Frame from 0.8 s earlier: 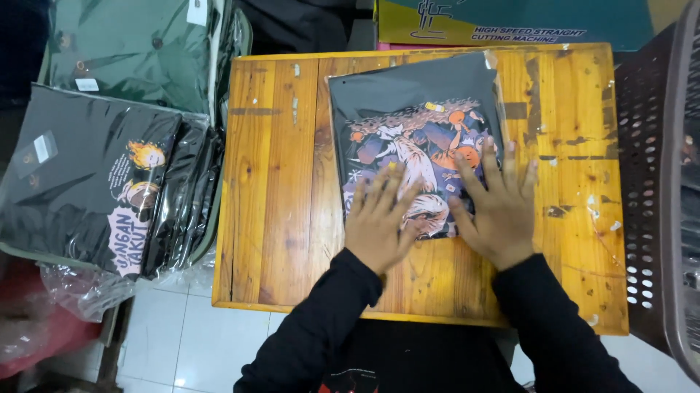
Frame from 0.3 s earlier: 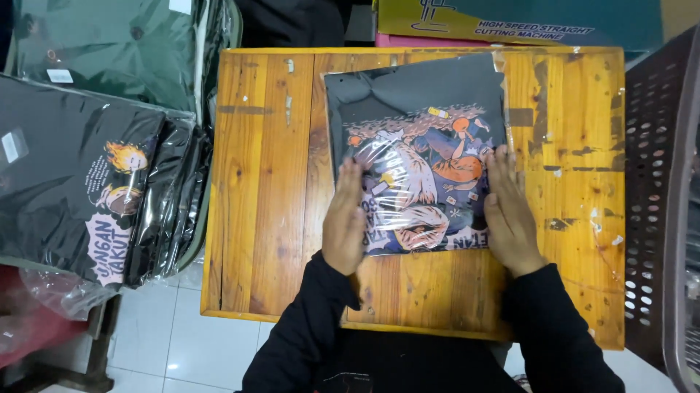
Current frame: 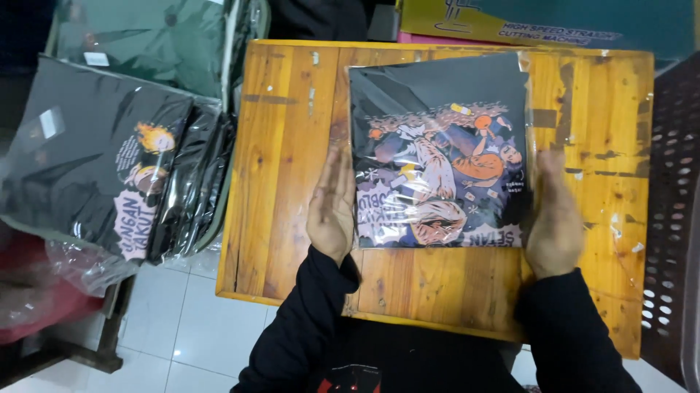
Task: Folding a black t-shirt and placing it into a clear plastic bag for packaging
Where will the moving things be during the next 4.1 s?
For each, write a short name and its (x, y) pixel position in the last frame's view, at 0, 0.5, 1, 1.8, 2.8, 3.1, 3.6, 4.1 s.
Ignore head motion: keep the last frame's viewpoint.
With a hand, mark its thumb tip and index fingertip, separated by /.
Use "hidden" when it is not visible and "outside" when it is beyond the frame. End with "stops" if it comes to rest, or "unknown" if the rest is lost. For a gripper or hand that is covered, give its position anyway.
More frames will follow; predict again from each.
black printed t-shirt in clear plastic bag: (440, 153) (442, 157) (486, 153) (432, 217) (430, 216) (432, 211) (442, 216) (426, 208)
left hand: (321, 187)/(331, 152) (365, 174)/(343, 153) (428, 243)/(446, 165) (437, 199)/(418, 148) (432, 212)/(421, 150) (429, 273)/(418, 220) (410, 269)/(383, 217) (350, 253)/(316, 198)
right hand: (551, 191)/(536, 156) (422, 261)/(431, 215) (544, 220)/(534, 203) (451, 188)/(462, 145) (472, 190)/(489, 142) (461, 255)/(470, 212) (493, 252)/(496, 217) (466, 202)/(475, 156)

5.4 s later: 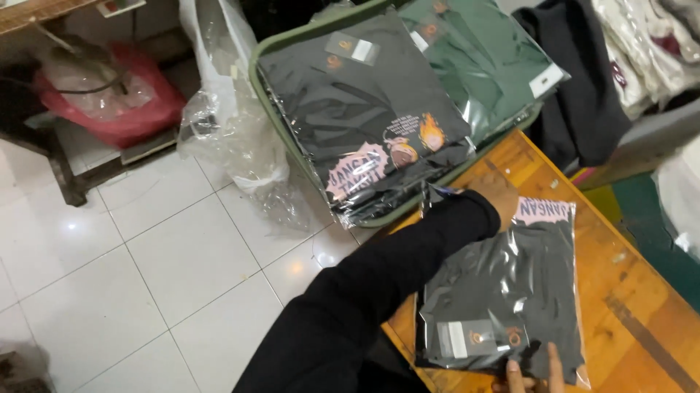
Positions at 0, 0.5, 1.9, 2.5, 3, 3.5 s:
black printed t-shirt in clear plastic bag: (501, 289) (513, 129) (373, 111) (368, 110) (377, 137) (377, 137)
left hand: (508, 220)/(512, 194) (466, 48)/(469, 32) (391, 64)/(384, 27) (387, 65)/(379, 26) (397, 80)/(406, 40) (402, 107)/(398, 102)
right hand: (509, 370)/(530, 349) (552, 245)/(586, 220) (395, 167)/(411, 128) (395, 167)/(408, 128) (409, 183)/(427, 154) outside

